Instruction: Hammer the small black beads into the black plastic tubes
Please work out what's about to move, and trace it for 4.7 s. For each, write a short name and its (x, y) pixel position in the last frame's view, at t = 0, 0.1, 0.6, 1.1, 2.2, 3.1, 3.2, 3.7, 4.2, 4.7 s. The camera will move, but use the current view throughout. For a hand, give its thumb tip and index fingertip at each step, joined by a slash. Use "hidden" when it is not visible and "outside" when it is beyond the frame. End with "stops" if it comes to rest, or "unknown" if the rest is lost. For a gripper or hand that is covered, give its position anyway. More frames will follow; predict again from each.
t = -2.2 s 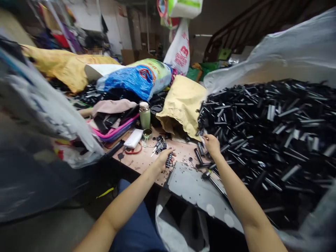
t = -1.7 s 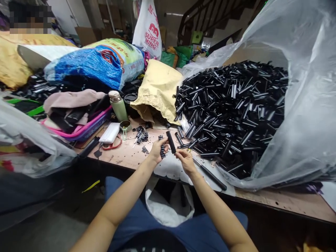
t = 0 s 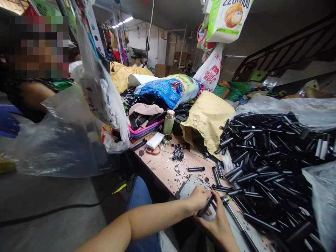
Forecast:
small hammer with black grip: (239, 223) (239, 223) (239, 223) (242, 228) (214, 229) (253, 242) stops
black plastic tube: (206, 205) (207, 205) (213, 207) (212, 212) hidden hidden hidden hidden hidden hidden
black plastic tube: (196, 169) (196, 169) (196, 169) (196, 169) (196, 169) (204, 189) (204, 191) (216, 220) (215, 220) (216, 216)
black beaded strip: hidden hidden hidden hidden hidden hidden hidden hidden (208, 150) (192, 169)
left hand: (212, 190)/(215, 200) (209, 192)/(214, 201) (214, 211)/(216, 202) (208, 212)/(214, 210) (209, 221)/(214, 208) (208, 190)/(203, 194) (208, 191)/(203, 195) (210, 153)/(209, 151) (210, 155)/(208, 151) (197, 158)/(201, 162)
right hand: (199, 212)/(212, 191) (198, 212)/(211, 192) (209, 209)/(215, 197) (250, 241)/(250, 242) (214, 239)/(215, 249) (199, 200)/(211, 181) (199, 198)/(210, 180) (207, 224)/(222, 208) (207, 224)/(222, 211) (207, 221)/(226, 201)

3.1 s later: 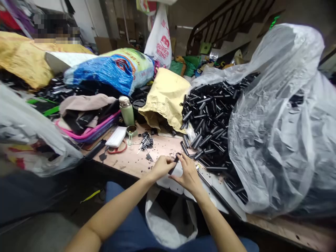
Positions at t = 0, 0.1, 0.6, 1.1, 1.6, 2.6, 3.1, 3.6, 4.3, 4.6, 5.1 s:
small hammer with black grip: (214, 190) (214, 190) (214, 190) (214, 190) (214, 190) (214, 190) (214, 190) (210, 193) (180, 199) (200, 188) (202, 192)
black plastic tube: (174, 165) (175, 166) (188, 183) (187, 184) (186, 182) (177, 172) (184, 174) (179, 176) (183, 200) (185, 212) hidden
black beaded strip: hidden hidden hidden (174, 128) (159, 152) (174, 175) hidden hidden hidden hidden hidden
left hand: (177, 164)/(174, 169) (177, 165)/(174, 170) (176, 129)/(176, 128) (176, 132)/(175, 128) (161, 140)/(166, 142) (179, 159)/(183, 165) (184, 177)/(186, 167) (174, 178)/(182, 174) (182, 185)/(184, 173) (183, 165)/(183, 161) (164, 132)/(164, 132)
right hand: (171, 175)/(178, 155) (171, 174)/(177, 155) (183, 189)/(191, 172) (183, 189)/(190, 175) (180, 189)/(192, 166) (175, 183)/(180, 159) (180, 178)/(184, 165) (209, 192)/(209, 195) (183, 197)/(184, 201) (203, 189)/(206, 194) (186, 153)/(189, 153)

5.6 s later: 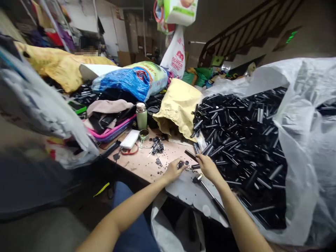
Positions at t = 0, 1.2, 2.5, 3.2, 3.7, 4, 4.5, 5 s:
small hammer with black grip: (211, 196) (211, 196) (207, 196) (213, 206) (187, 203) (209, 196) (212, 187) hidden
black plastic tube: (192, 156) (186, 181) (184, 187) (190, 186) hidden hidden hidden hidden
black beaded strip: (181, 165) (179, 179) hidden hidden hidden hidden hidden hidden
left hand: (185, 164)/(184, 163) (186, 162)/(188, 169) (184, 187)/(188, 182) (187, 191)/(191, 183) (191, 195)/(193, 182) (193, 201)/(195, 195) (178, 133)/(177, 134) (170, 153)/(171, 147)
right hand: (196, 158)/(194, 158) (178, 194)/(187, 164) (200, 195)/(205, 187) (211, 209)/(210, 217) (189, 204)/(190, 210) (210, 199)/(213, 206) (202, 175)/(203, 177) (182, 146)/(180, 144)

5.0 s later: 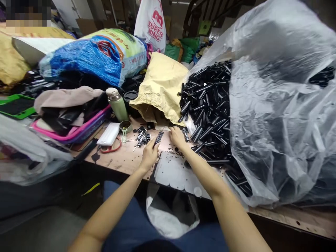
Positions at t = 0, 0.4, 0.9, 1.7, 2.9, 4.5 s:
black beaded strip: (159, 139) (150, 156) (155, 157) (155, 158) (140, 155) (146, 149)
left hand: (158, 143)/(159, 137) (144, 162)/(149, 152) (158, 164)/(160, 155) (159, 157)/(160, 150) (143, 155)/(144, 147) (149, 147)/(151, 142)
right hand: (172, 133)/(170, 131) (168, 131)/(168, 131) (174, 149)/(174, 149) (162, 155)/(160, 152) (142, 150)/(143, 149) (158, 133)/(158, 135)

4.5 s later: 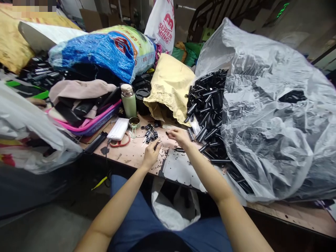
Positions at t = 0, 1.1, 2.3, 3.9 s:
small hammer with black grip: (211, 178) (211, 178) (211, 178) (201, 181)
black plastic tube: (180, 149) (182, 150) (193, 170) (179, 169)
black beaded strip: (157, 145) hidden (181, 163) hidden
right hand: (167, 131)/(167, 133) (187, 149)/(183, 147) (180, 182)/(191, 149) (197, 183)/(193, 185)

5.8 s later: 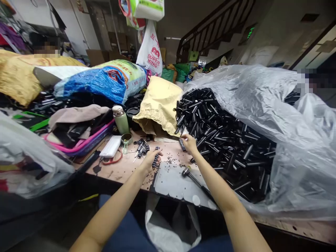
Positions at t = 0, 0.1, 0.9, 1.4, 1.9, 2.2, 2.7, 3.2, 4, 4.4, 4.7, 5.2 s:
small hammer with black grip: (200, 185) (200, 185) (200, 185) (200, 185) (200, 185) (200, 185) (200, 185) (200, 185) (196, 185) (182, 192) (202, 181) hidden
black plastic tube: (183, 139) (172, 142) (190, 190) (196, 172) (181, 176) (169, 179) (170, 180) (178, 177) (168, 179) (175, 194) (181, 205) hidden
black beaded strip: (156, 160) (157, 160) (165, 170) (165, 172) (164, 169) (165, 175) (167, 181) hidden hidden hidden (177, 207) hidden
left hand: (163, 148)/(161, 150) (165, 149)/(164, 151) (163, 176)/(163, 168) (170, 175)/(170, 170) (165, 159)/(170, 157) (167, 162)/(171, 163) (173, 163)/(174, 169) (177, 181)/(181, 171) (183, 191)/(181, 175) (180, 188)/(181, 177) (173, 169)/(172, 162) (150, 150)/(151, 145)
right hand: (180, 138)/(178, 139) (172, 152)/(173, 151) (184, 201)/(191, 178) (191, 179)/(199, 158) (174, 193)/(183, 160) (165, 201)/(172, 161) (165, 195)/(171, 162) (177, 184)/(180, 168) (198, 193)/(196, 199) (183, 195)/(184, 201) (200, 183)/(204, 187) (182, 148)/(185, 149)

